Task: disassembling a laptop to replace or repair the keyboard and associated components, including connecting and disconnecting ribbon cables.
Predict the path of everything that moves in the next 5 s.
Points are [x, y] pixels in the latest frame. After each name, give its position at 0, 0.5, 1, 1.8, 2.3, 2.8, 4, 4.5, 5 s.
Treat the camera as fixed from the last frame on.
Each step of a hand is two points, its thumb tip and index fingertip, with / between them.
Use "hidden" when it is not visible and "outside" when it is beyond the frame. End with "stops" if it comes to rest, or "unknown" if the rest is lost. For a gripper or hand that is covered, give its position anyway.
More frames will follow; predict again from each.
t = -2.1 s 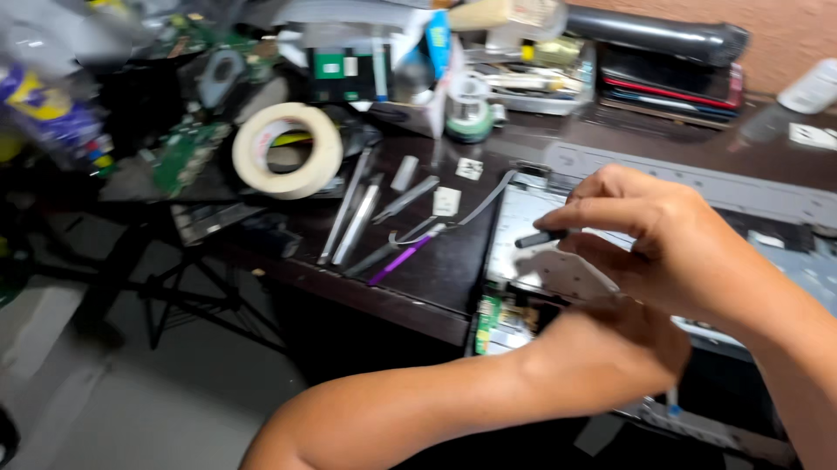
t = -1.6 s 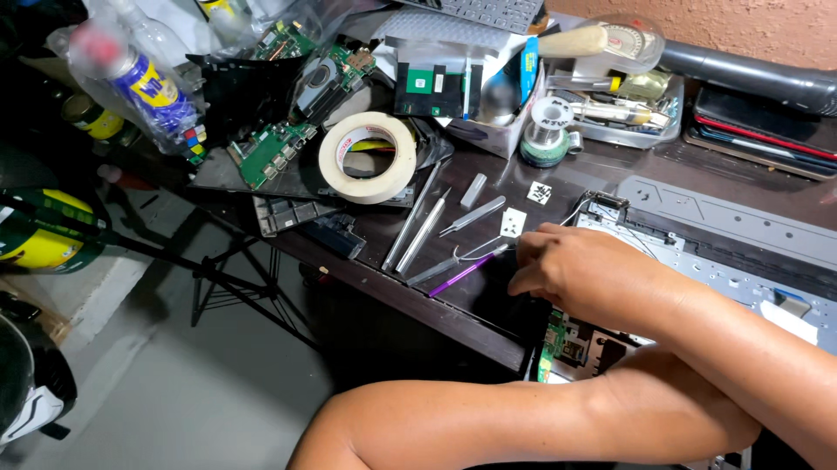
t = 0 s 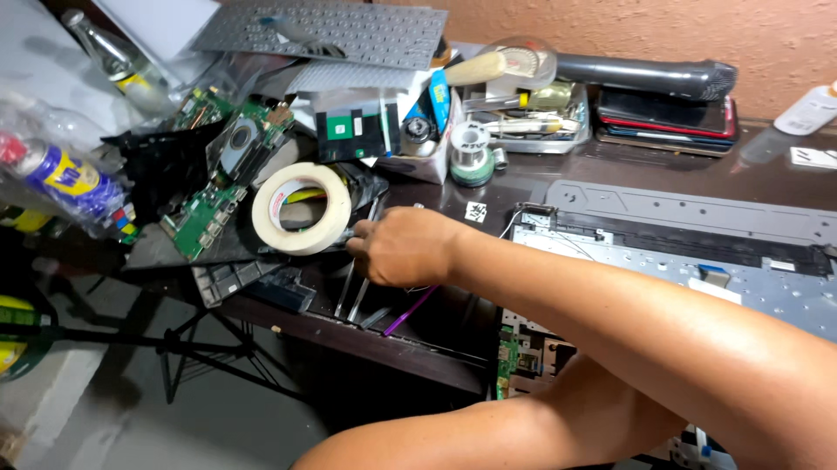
silver craft knife: [362, 287] [359, 221] outside [815, 383] [753, 366] [752, 364] [770, 383] [771, 384] [768, 359]
left hand: [685, 381]/[685, 373] [714, 379]/[708, 385] [616, 355]/[647, 370] [623, 351]/[650, 373] [640, 344]/[660, 369] [641, 347]/[659, 371] [637, 350]/[656, 374] [635, 353]/[656, 373] [629, 352]/[654, 373]
right hand: [375, 260]/[384, 264] [417, 222]/[405, 207] outside [810, 413]/[786, 383] [782, 411]/[741, 370] [769, 405]/[725, 361] [769, 397]/[718, 362] [771, 393]/[720, 362] [775, 400]/[740, 361]

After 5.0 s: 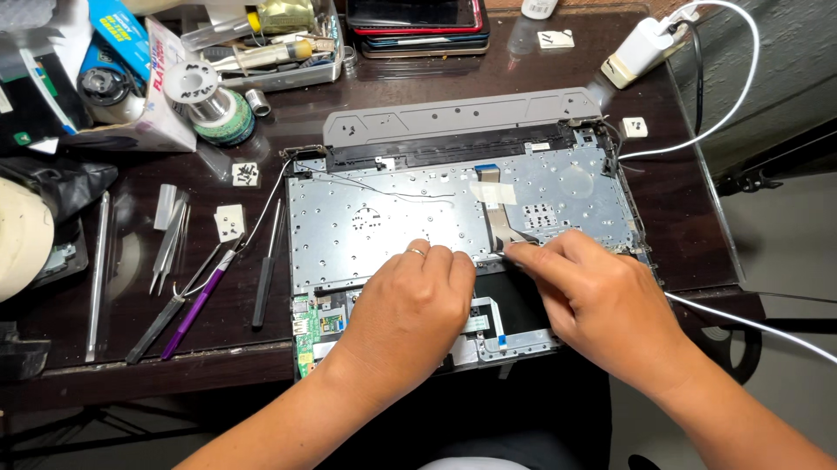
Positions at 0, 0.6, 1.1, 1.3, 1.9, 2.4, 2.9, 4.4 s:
silver craft knife: [530, 243] [538, 251] [620, 249] [635, 246] [599, 247] [602, 246] [600, 247] [584, 252]
left hand: [424, 278]/[447, 290] [421, 270]/[446, 294] [439, 260]/[448, 290] [429, 262]/[448, 282] [431, 260]/[447, 289] [429, 257]/[449, 281] [434, 259]/[451, 281] [416, 260]/[444, 285]
right hand: [546, 275]/[514, 251] [541, 260]/[522, 238] [597, 246]/[586, 221] [611, 246]/[605, 216] [599, 253]/[584, 230] [606, 254]/[592, 229] [607, 255]/[595, 234] [604, 261]/[585, 243]

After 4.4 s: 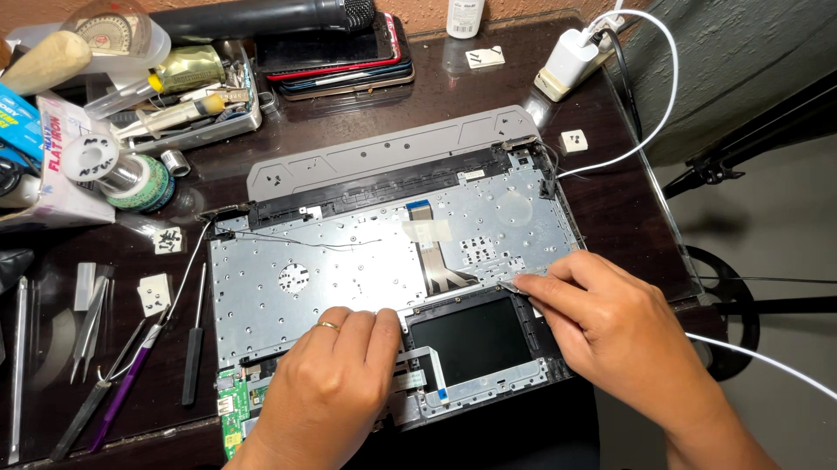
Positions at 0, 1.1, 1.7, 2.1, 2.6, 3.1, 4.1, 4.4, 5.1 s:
silver craft knife: [521, 291] [528, 275] [557, 286] [586, 280] [544, 283] [578, 298] [567, 295] [571, 295] [560, 296]
left hand: [335, 327]/[371, 349] [337, 328]/[370, 353] [342, 332]/[372, 350] [358, 324]/[384, 325] [413, 354]/[385, 320] [347, 334]/[376, 319] [346, 338]/[375, 336] [347, 333]/[376, 334] [335, 324]/[370, 351]
right hand: [543, 298]/[520, 282] [550, 278]/[519, 267] [568, 292]/[551, 276] [591, 283]/[578, 260] [571, 297]/[549, 271] [579, 305]/[530, 284] [575, 309]/[531, 288] [585, 312]/[530, 290] [569, 306]/[528, 289]

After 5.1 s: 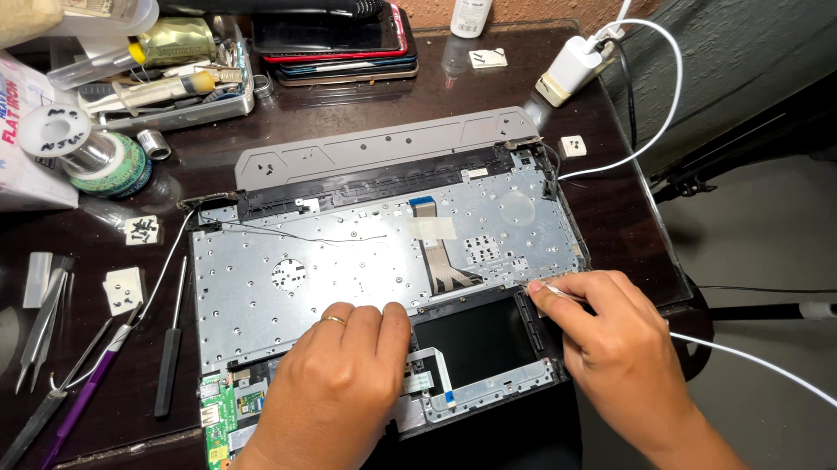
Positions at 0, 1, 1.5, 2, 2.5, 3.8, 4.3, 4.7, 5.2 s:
left hand: [335, 320]/[373, 349] [342, 331]/[376, 346] [337, 348]/[373, 345] [336, 339]/[371, 346] [333, 344]/[371, 348] [338, 337]/[369, 345] [334, 341]/[370, 347] [350, 327]/[370, 345] [345, 332]/[370, 346]

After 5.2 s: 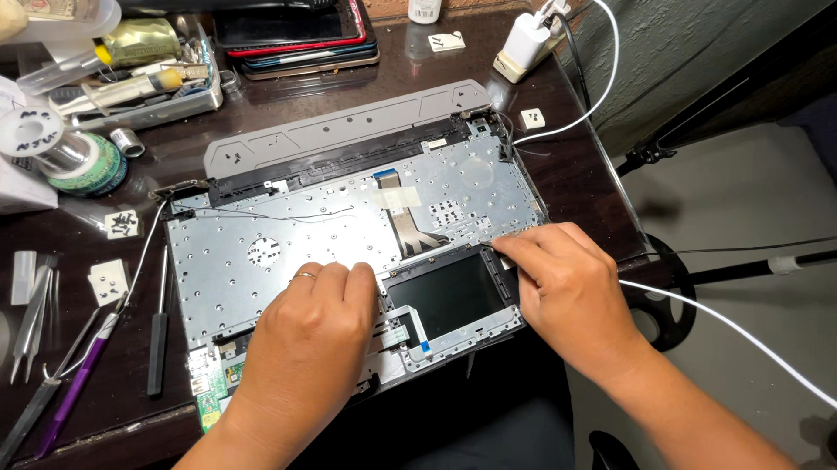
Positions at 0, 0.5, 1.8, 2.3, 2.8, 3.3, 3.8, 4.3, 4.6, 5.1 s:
silver craft knife: hidden [564, 247] [565, 252] [563, 251] [563, 253] [575, 229] [538, 228] [532, 228] stops
left hand: [325, 304]/[350, 314] [328, 300]/[347, 314] [322, 305]/[348, 312] [327, 297]/[347, 312] [328, 295]/[345, 311] [341, 286]/[346, 309] [335, 295]/[346, 309] stops
right hand: [536, 257]/[498, 243] [534, 251]/[502, 234] [561, 263]/[510, 249] [544, 253]/[507, 240] [549, 265]/[507, 247] [550, 246]/[516, 244] [532, 232]/[514, 226] [523, 230]/[503, 228] stops

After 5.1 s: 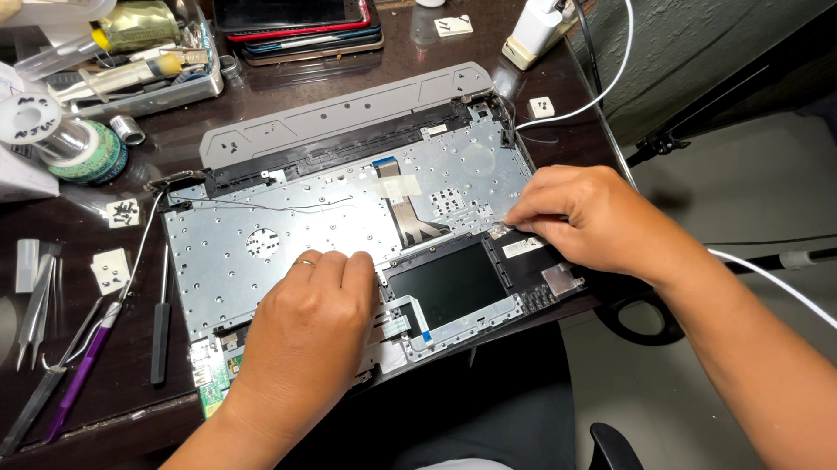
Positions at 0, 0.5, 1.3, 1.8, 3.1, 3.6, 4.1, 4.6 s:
silver craft knife: [539, 219] [541, 207] [541, 200] [537, 196] [548, 218] [538, 229] [533, 228] [539, 217]
right hand: [524, 223]/[508, 223] [528, 215]/[510, 225] [526, 219]/[506, 226] [525, 217]/[504, 227] [568, 217]/[525, 208] [571, 231]/[522, 222] [569, 229]/[519, 227] [562, 222]/[524, 214]

